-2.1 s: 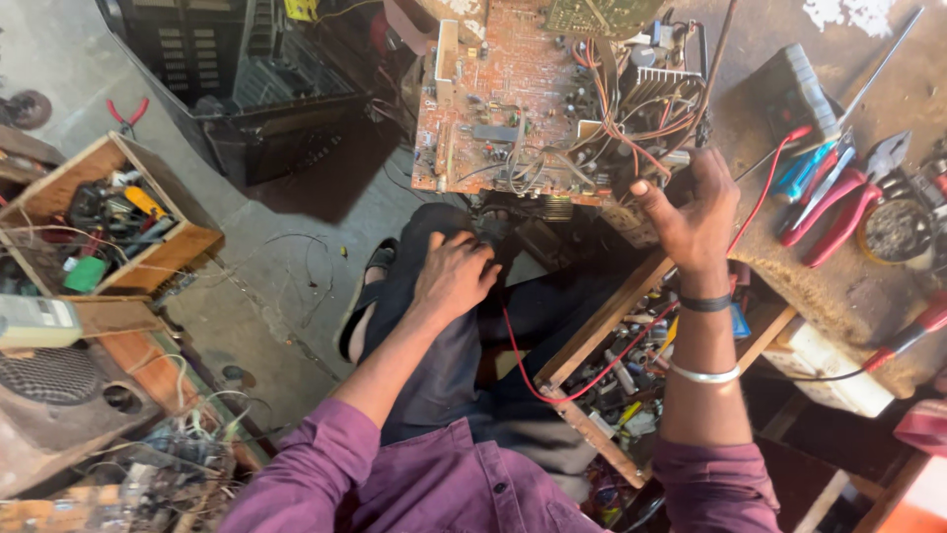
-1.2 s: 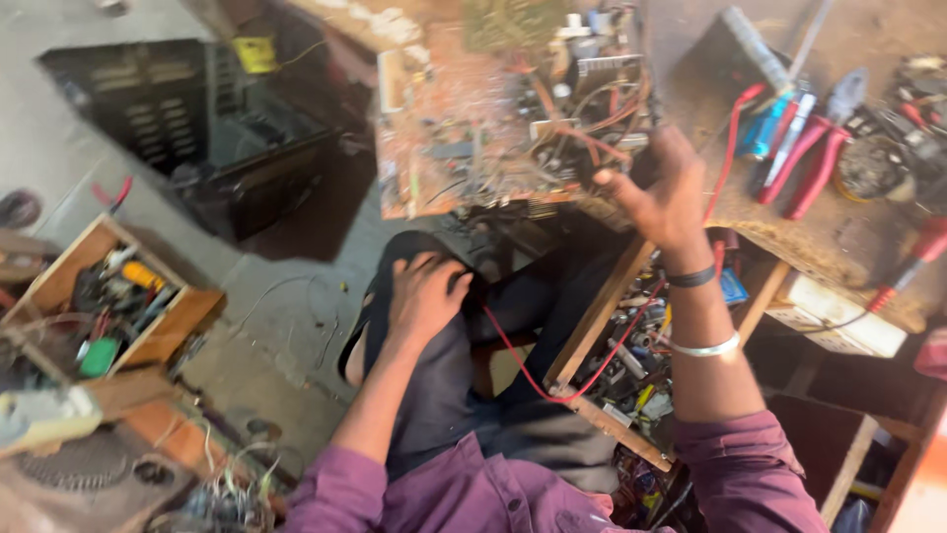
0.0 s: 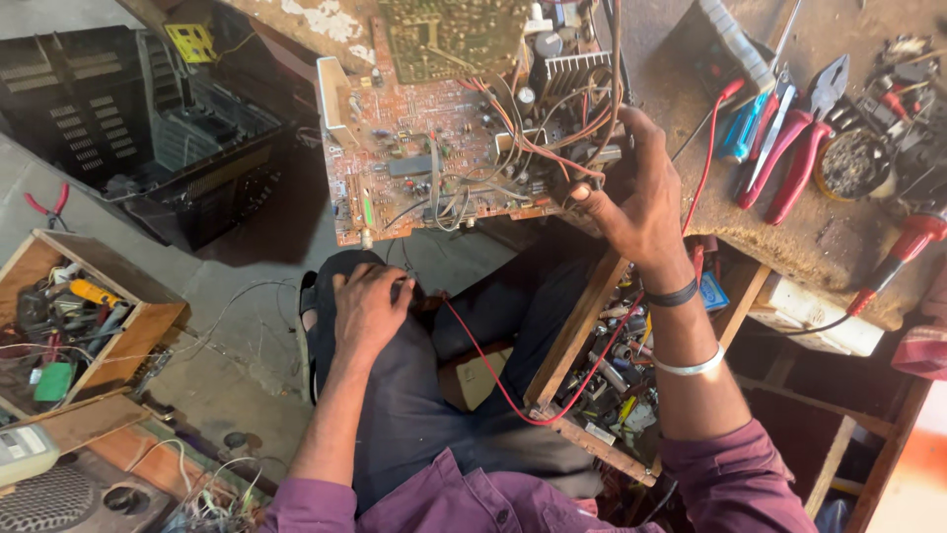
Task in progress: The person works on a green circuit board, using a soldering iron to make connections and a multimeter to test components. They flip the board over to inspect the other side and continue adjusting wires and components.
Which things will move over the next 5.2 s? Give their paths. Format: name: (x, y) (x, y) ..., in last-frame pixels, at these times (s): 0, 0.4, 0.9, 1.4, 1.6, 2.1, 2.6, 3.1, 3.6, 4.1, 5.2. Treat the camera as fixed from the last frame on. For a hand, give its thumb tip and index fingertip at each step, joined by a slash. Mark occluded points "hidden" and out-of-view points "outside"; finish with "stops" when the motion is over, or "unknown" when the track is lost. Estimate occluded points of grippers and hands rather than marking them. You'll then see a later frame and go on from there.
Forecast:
orange-brown TV main circuit board with wires: (471, 124) (477, 122) (479, 126) (506, 121) (481, 128) (487, 128) (485, 129) (491, 127) (495, 123) (471, 123) (481, 118)
left hand: (410, 282)/(402, 279) (415, 279)/(406, 276) (410, 281)/(406, 278) (429, 286)/(420, 278) (415, 290)/(405, 285) (408, 289)/(397, 289) (412, 288)/(400, 286) (412, 292)/(401, 289) (358, 264)/(319, 219) (343, 261)/(334, 189) (345, 256)/(334, 187)
right hand: (563, 196)/(627, 110) (578, 187)/(621, 133) (577, 191)/(626, 140) (584, 196)/(629, 141) (564, 199)/(611, 138) (564, 201)/(624, 154) (566, 201)/(625, 172) (571, 200)/(636, 185) (579, 206)/(620, 161) (580, 200)/(616, 152) (589, 197)/(639, 163)

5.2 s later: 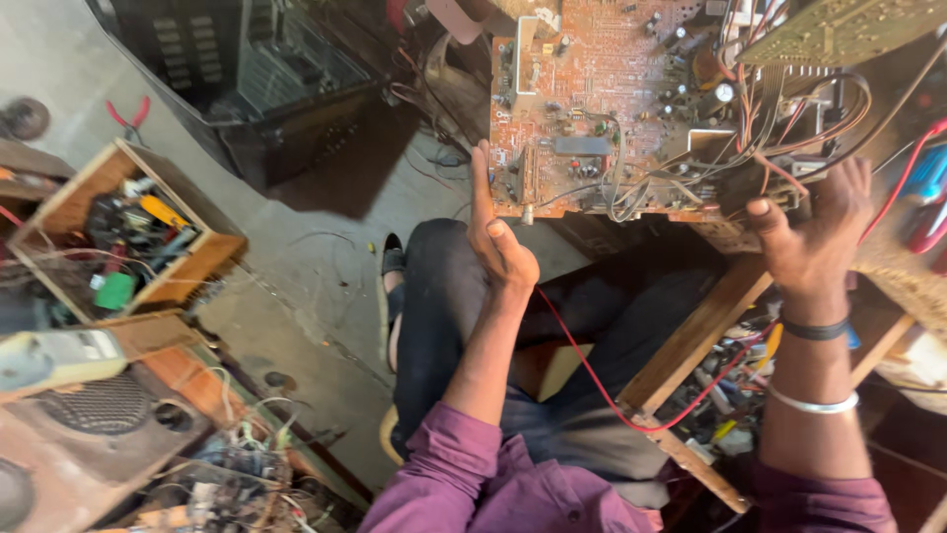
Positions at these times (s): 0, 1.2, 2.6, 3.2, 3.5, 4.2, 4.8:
left hand: (489, 226)/(474, 151) (491, 220)/(474, 149) (494, 222)/(490, 155) (499, 219)/(490, 154) (499, 221)/(491, 153) (503, 216)/(499, 151) (489, 212)/(478, 149)
right hand: (744, 211)/(795, 185) (748, 213)/(781, 174) (749, 210)/(785, 171) (753, 208)/(787, 168) (754, 205)/(786, 167) (744, 195)/(803, 181) (724, 203)/(782, 181)

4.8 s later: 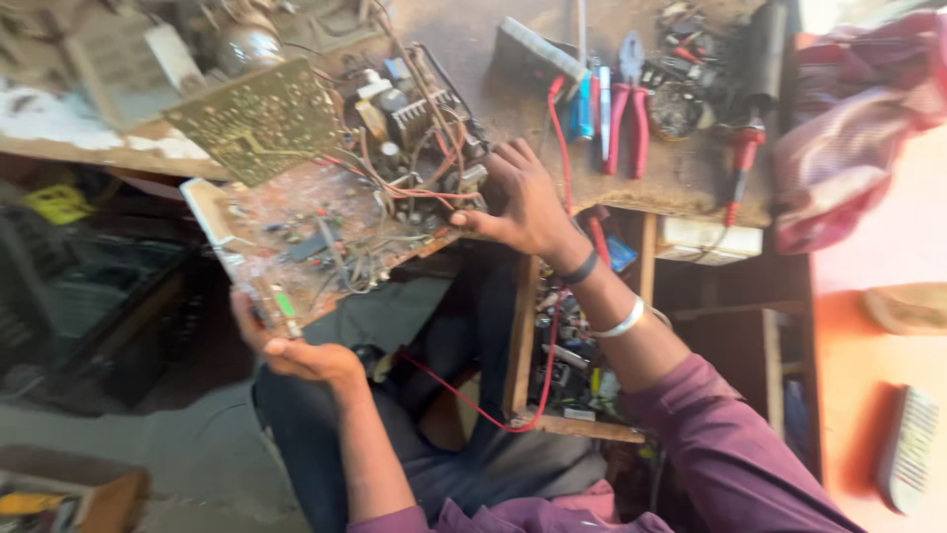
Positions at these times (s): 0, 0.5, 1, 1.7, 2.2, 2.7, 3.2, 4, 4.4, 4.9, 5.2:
orange-brown TV main circuit board with wires: (340, 190) (337, 180) (353, 193) (341, 194) (339, 204) (341, 198) (329, 209) (324, 207) stops
left hand: (266, 350)/(238, 296) (264, 341)/(241, 287) (274, 348)/(250, 291) (254, 336)/(243, 284) (251, 358)/(242, 298) (256, 353)/(241, 302) (248, 328)/(252, 321) (236, 371)/(235, 303) (250, 365)/(224, 318) (273, 354)/(213, 323) (295, 322)/(205, 337)
right hand: (453, 226)/(489, 182) (455, 222)/(488, 181) (458, 232)/(479, 161) (438, 246)/(460, 188) (454, 243)/(476, 182) (455, 242)/(474, 178) (443, 245)/(477, 195) (443, 242)/(470, 184) (449, 237)/(477, 179) stops

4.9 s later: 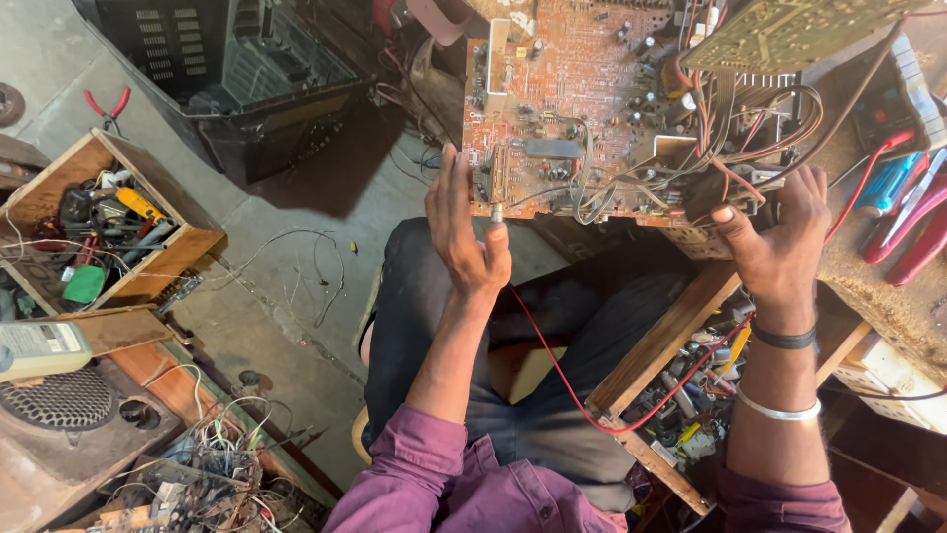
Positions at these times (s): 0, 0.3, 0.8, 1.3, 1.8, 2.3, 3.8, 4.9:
left hand: (494, 220)/(456, 159) (519, 204)/(437, 167) (504, 218)/(449, 171) (502, 211)/(455, 167) (502, 214)/(459, 165) (502, 212)/(455, 162) (507, 216)/(463, 165) (504, 211)/(465, 157)
right hand: (707, 220)/(746, 179) (706, 220)/(745, 179) (702, 219)/(747, 193) (705, 217)/(745, 177) (706, 217)/(758, 206) (702, 209)/(747, 179) (708, 217)/(745, 178) (703, 210)/(743, 172)

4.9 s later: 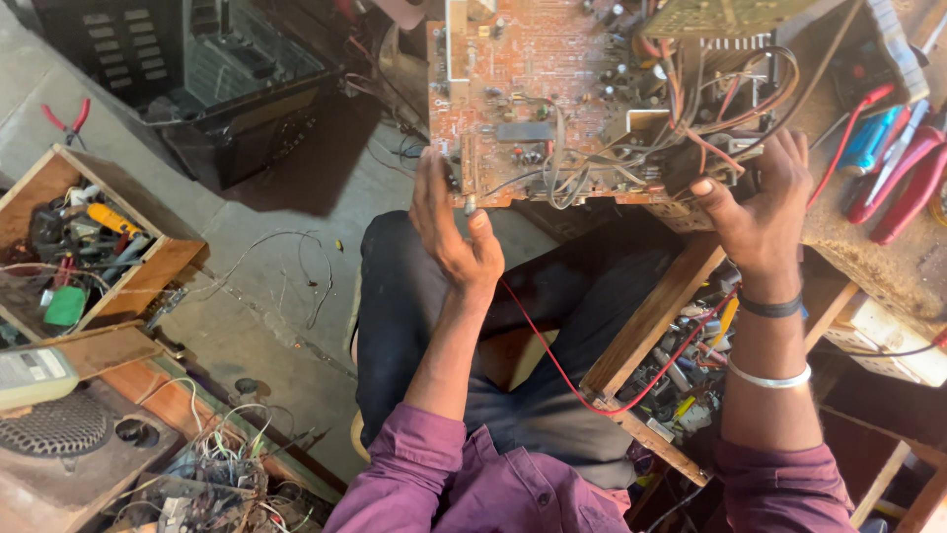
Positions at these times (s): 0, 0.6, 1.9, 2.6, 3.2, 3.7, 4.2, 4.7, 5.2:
orange-brown TV main circuit board with wires: (592, 92) (597, 90) (584, 65) (607, 52) (610, 49) (607, 41) (598, 45) (602, 19) (604, 12)
left hand: (479, 210)/(435, 157) (478, 207)/(436, 156) (486, 182)/(444, 136) (487, 171)/(443, 126) (489, 158)/(442, 112) (493, 135)/(454, 87) (478, 142)/(428, 100) (479, 129)/(430, 84) (468, 113)/(425, 71)
right hand: (684, 192)/(725, 147) (671, 184)/(734, 137) (657, 133)/(728, 83) (657, 146)/(737, 78) (656, 146)/(732, 77) (667, 128)/(726, 89) (656, 137)/(734, 99) (652, 121)/(731, 78) (649, 115)/(738, 47)

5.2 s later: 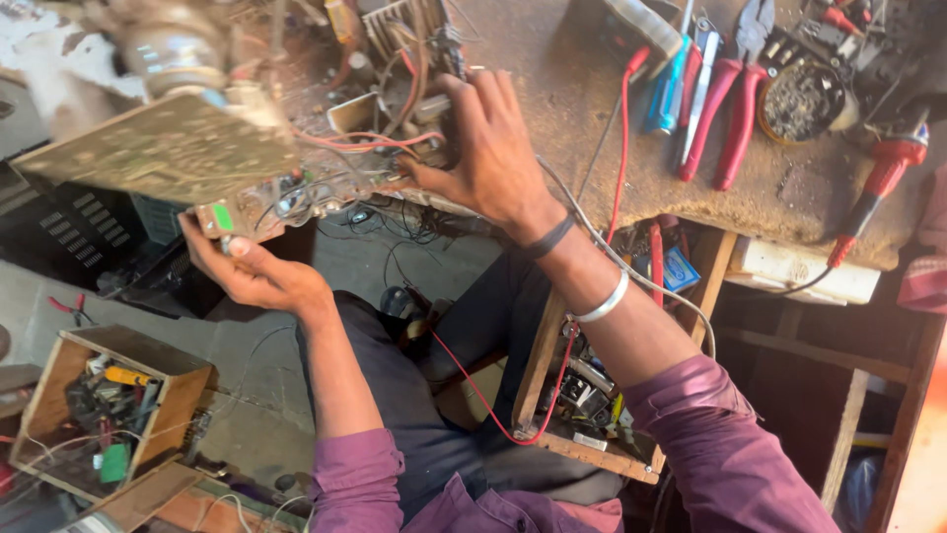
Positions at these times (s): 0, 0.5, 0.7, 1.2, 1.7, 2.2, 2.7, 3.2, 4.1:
orange-brown TV main circuit board with wires: (303, 104) (291, 113) (293, 133) (289, 142) (281, 140) (313, 112) (305, 89) (295, 81) (287, 84)
left hand: (230, 244)/(182, 219) (206, 247)/(147, 221) (215, 255)/(155, 229) (236, 259)/(163, 247) (250, 251)/(167, 247) (253, 241)/(160, 234) (246, 200)/(150, 195) (243, 178)/(138, 171) (242, 178)/(128, 171)
right hand: (406, 169)/(441, 81) (397, 166)/(436, 81) (417, 176)/(443, 121) (412, 188)/(438, 107) (395, 172)/(443, 86) (430, 122)/(459, 33) (411, 82)/(439, 3) (377, 81)/outside (369, 79)/(400, 7)

